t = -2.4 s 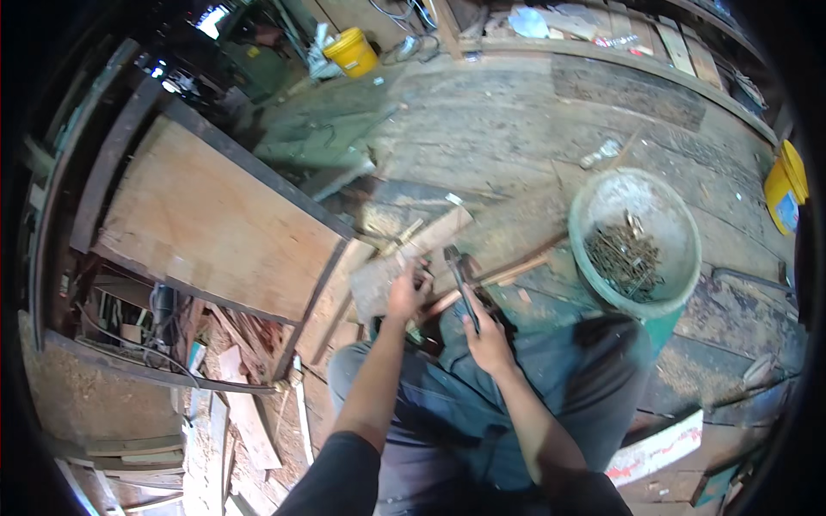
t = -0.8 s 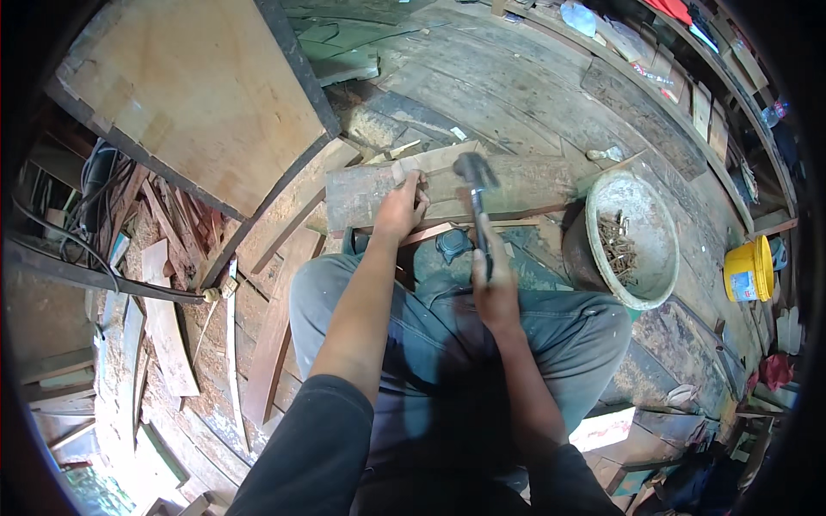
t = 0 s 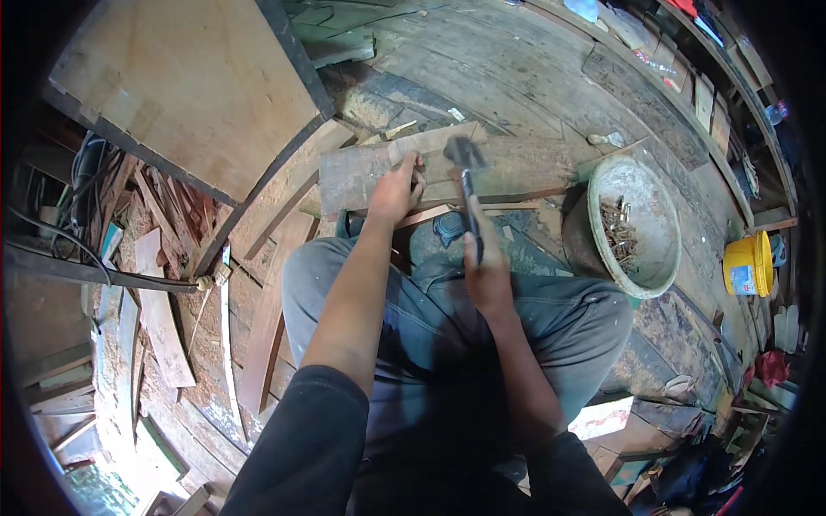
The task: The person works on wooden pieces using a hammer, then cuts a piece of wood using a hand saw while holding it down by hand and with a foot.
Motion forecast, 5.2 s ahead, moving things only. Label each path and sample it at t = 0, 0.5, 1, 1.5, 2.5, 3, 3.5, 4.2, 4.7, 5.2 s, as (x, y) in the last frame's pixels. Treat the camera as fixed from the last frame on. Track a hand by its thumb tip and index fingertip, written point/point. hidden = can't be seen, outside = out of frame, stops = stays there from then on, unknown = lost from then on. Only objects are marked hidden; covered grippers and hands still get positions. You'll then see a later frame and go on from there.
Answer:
left hand: (423, 185)/(419, 163) (420, 182)/(415, 161) (420, 182)/(415, 162) (421, 183)/(415, 162) (415, 188)/(415, 162) (416, 185)/(415, 163) (416, 187)/(416, 165) (409, 186)/(409, 157) (402, 180)/(409, 158) (409, 183)/(410, 162)

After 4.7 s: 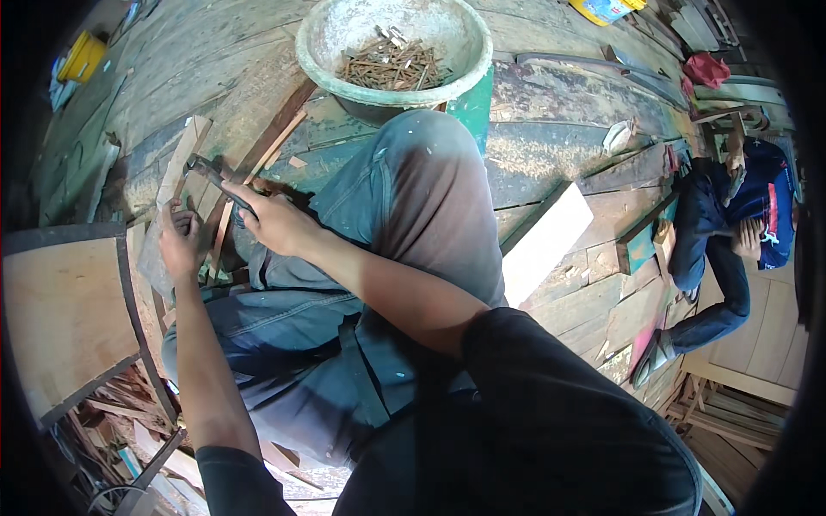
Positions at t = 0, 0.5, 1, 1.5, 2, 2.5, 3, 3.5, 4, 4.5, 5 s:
claw hammer with black handle: (245, 206) (249, 204) (251, 202) (230, 217) (246, 215) (235, 223) (243, 208) (250, 202) (229, 206) (230, 224) (243, 193)
right hand: (245, 217)/(229, 179) (249, 212)/(234, 182) (250, 212)/(236, 184) (233, 224)/(211, 198) (245, 221)/(230, 197) (233, 221)/(214, 196) (245, 216)/(226, 191) (249, 209)/(231, 185) (238, 220)/(217, 193) (231, 223)/(208, 198) (244, 201)/(228, 174)

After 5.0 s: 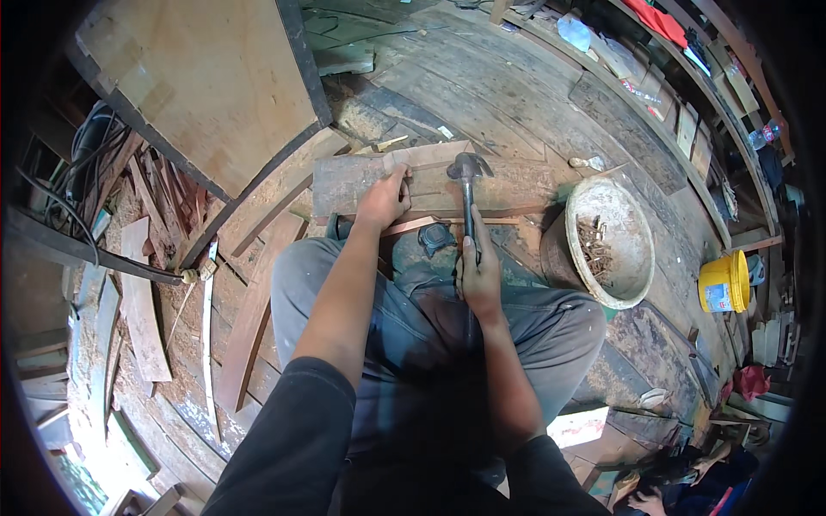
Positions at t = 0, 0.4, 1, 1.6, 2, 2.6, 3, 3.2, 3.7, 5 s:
claw hammer with black handle: (471, 235) (473, 244) (471, 244) (470, 245) (471, 245) (471, 244) (472, 244) (471, 244) (471, 244) (453, 248)
rusty nail: (421, 184) (424, 194) (427, 193) (429, 196) (430, 195) (431, 195) (432, 194) (431, 195) (432, 200) (424, 198)
left hand: (405, 196)/(406, 175) (407, 197)/(410, 175) (411, 197)/(413, 180) (415, 203)/(420, 186) (418, 208)/(426, 190) (420, 210)/(429, 188) (418, 205)/(426, 187) (416, 204)/(424, 187) (413, 205)/(421, 188) (413, 202)/(416, 183)

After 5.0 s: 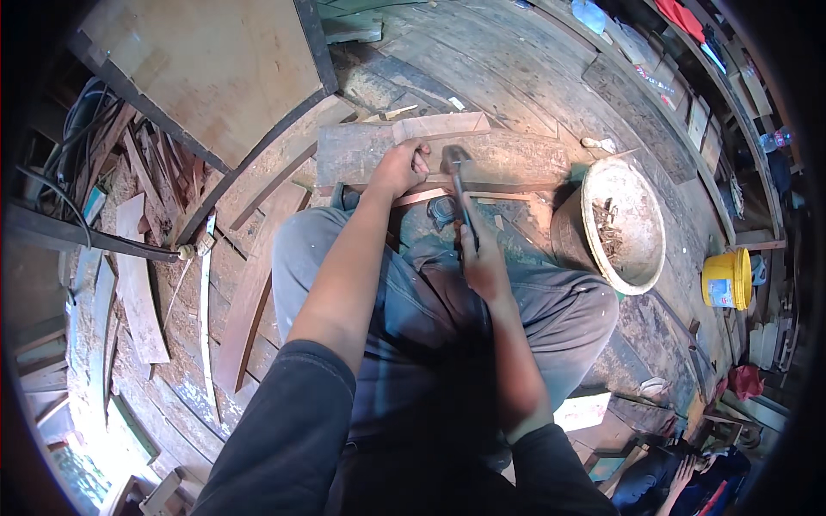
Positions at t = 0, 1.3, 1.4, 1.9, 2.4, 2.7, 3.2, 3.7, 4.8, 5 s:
claw hammer with black handle: (466, 222) (488, 215) (484, 217) (467, 225) (479, 219) (472, 219) (474, 218) (469, 214) (483, 221) (482, 220)
right hand: (471, 223)/(473, 190) (484, 227)/(487, 198) (482, 227)/(486, 197) (468, 230)/(472, 197) (479, 223)/(484, 191) (470, 227)/(474, 195) (471, 225)/(480, 192) (467, 228)/(473, 196) (483, 218)/(492, 192) (482, 218)/(491, 193)

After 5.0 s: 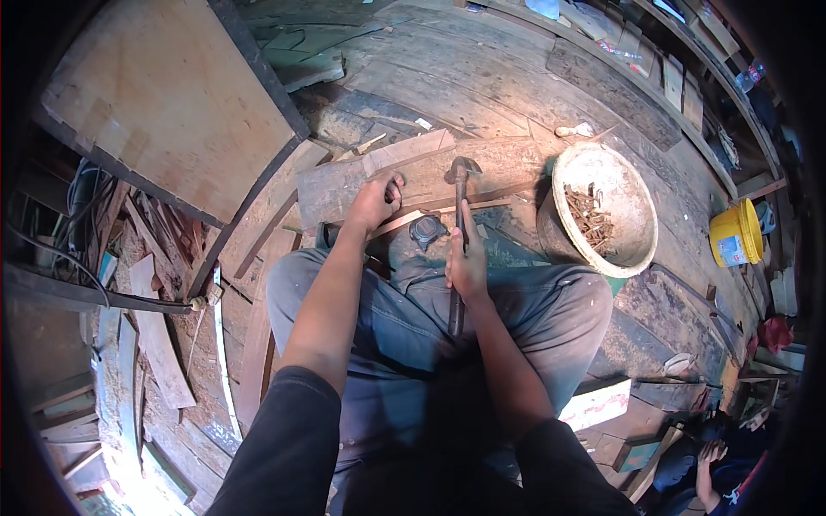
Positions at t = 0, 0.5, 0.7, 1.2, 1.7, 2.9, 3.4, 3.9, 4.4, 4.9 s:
claw hammer with black handle: (460, 233) (446, 235) (449, 235) (445, 235) (456, 236) (446, 229) (442, 225) (443, 223) (453, 216) (487, 227)
right hand: (457, 232)/(464, 205) (443, 243)/(439, 211) (446, 243)/(444, 208) (443, 243)/(439, 213) (453, 240)/(453, 210) (442, 239)/(443, 207) (438, 231)/(437, 198) (440, 228)/(437, 194) (450, 232)/(448, 200) (484, 223)/(499, 198)

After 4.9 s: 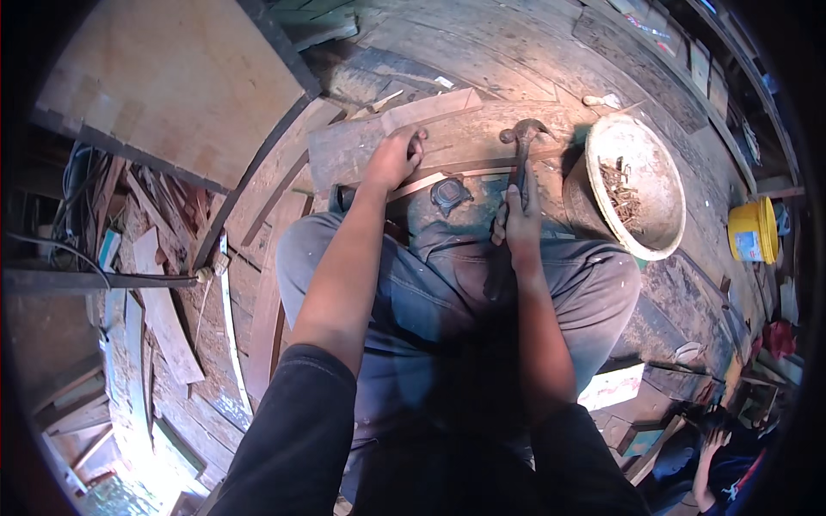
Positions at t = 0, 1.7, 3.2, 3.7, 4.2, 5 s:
hand saw: hidden hidden (684, 369) (737, 323) (676, 207) (561, 214)
left hand: (417, 155)/(421, 137) (394, 145)/(389, 106) (384, 141)/(395, 101) (395, 130)/(398, 86) (475, 135)/(479, 34) (467, 196)/(490, 173)
right hand: (512, 190)/(527, 164) (650, 409)/(652, 408) (667, 373)/(661, 371) (733, 359)/(729, 349) (747, 388)/(727, 394) (711, 288)/(679, 314)

